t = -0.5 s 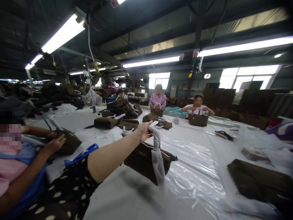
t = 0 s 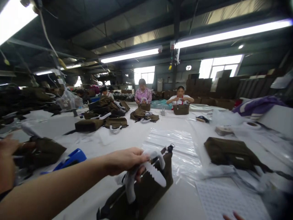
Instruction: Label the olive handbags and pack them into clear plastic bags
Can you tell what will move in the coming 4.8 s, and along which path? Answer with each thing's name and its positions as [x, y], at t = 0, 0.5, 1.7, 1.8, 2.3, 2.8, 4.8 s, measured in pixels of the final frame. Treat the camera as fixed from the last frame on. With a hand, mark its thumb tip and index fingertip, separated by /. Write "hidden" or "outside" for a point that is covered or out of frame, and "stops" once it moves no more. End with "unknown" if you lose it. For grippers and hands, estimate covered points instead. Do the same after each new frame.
olive handbag with wrapped handles: [143, 191] outside outside outside outside [157, 215] outside
left hand: [153, 156]/[148, 166] outside/[131, 208] [136, 210]/[135, 189] [139, 214]/[135, 184] [138, 214]/[136, 206] [141, 163]/[141, 156] outside

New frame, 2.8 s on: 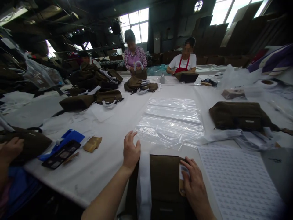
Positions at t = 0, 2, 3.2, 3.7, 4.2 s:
olive handbag with wrapped handles: [161, 186] [163, 193] [161, 175] [162, 175] [163, 163]
left hand: [140, 141]/[138, 133] outside [159, 177]/[159, 161] [148, 175]/[150, 163] [157, 169]/[161, 159]
right hand: [183, 171]/[180, 162] [176, 177]/[176, 171] [167, 177]/[163, 159] [170, 177]/[165, 160] [163, 168]/[161, 157]

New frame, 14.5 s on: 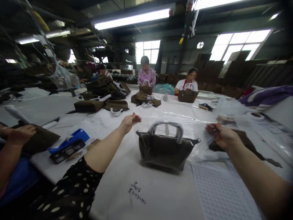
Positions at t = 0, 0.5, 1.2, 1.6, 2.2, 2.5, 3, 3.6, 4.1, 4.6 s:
olive handbag with wrapped handles: [166, 150] [164, 159] [177, 149] stops
clear plastic bag: [167, 144] [165, 172] [218, 157] stops
sheet of label stickers: [222, 193] [222, 193] [222, 193] [222, 193] [222, 193] [236, 216] [233, 212] [237, 208] [238, 210] [237, 211]
left hand: [135, 112]/[138, 116] [133, 169]/[134, 178] [137, 155]/[139, 153] [180, 175]/[182, 177] [221, 179]/[219, 175] [218, 168]/[216, 165] [227, 176]/[225, 172] [243, 183]/[245, 176] [244, 184]/[243, 174] [243, 183]/[235, 180]
right hand: [214, 122]/[214, 124] [209, 194]/[204, 198] [207, 188]/[205, 182] outside outside outside [263, 217]/[258, 213] [243, 183]/[242, 181] [249, 188]/[246, 185] [241, 186]/[237, 184]

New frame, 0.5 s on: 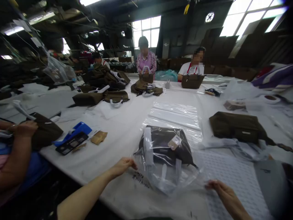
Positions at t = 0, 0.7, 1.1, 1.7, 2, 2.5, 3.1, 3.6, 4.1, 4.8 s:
olive handbag with wrapped handles: [166, 149] [180, 138] stops
clear plastic bag: [167, 162] [228, 147] stops
sheet of label stickers: [229, 182] [229, 182] [229, 182] [229, 182] [241, 199] [239, 195] [247, 192] [250, 194] [249, 193] [252, 196]
left hand: [135, 159]/[136, 168] [138, 146]/[140, 143] [183, 166]/[185, 167] [228, 167]/[224, 163] [224, 155]/[222, 152] [233, 163]/[230, 159] [251, 170]/[254, 163] [252, 171]/[251, 161] [250, 170]/[242, 167] [250, 171]/[243, 165]
right hand: [213, 181]/[207, 184] [212, 176]/[209, 170] outside outside outside [269, 202]/[265, 198] [251, 170]/[250, 168] [257, 176]/[255, 172] [249, 174]/[244, 171] [246, 173]/[245, 174]

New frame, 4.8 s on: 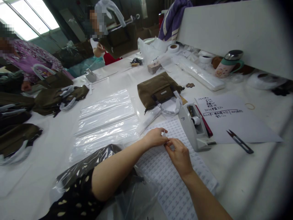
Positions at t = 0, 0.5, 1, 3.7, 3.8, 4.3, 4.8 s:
olive handbag with wrapped handles: [89, 168] [89, 168] [89, 168] hidden hidden outside outside
clear plastic bag: [103, 183] [103, 183] [103, 183] hidden hidden outside outside
sheet of label stickers: [174, 170] [174, 171] [173, 167] [142, 170] stops
left hand: [169, 140]/[167, 133] [167, 140]/[167, 134] [161, 132]/[159, 124] outside outside outside unknown

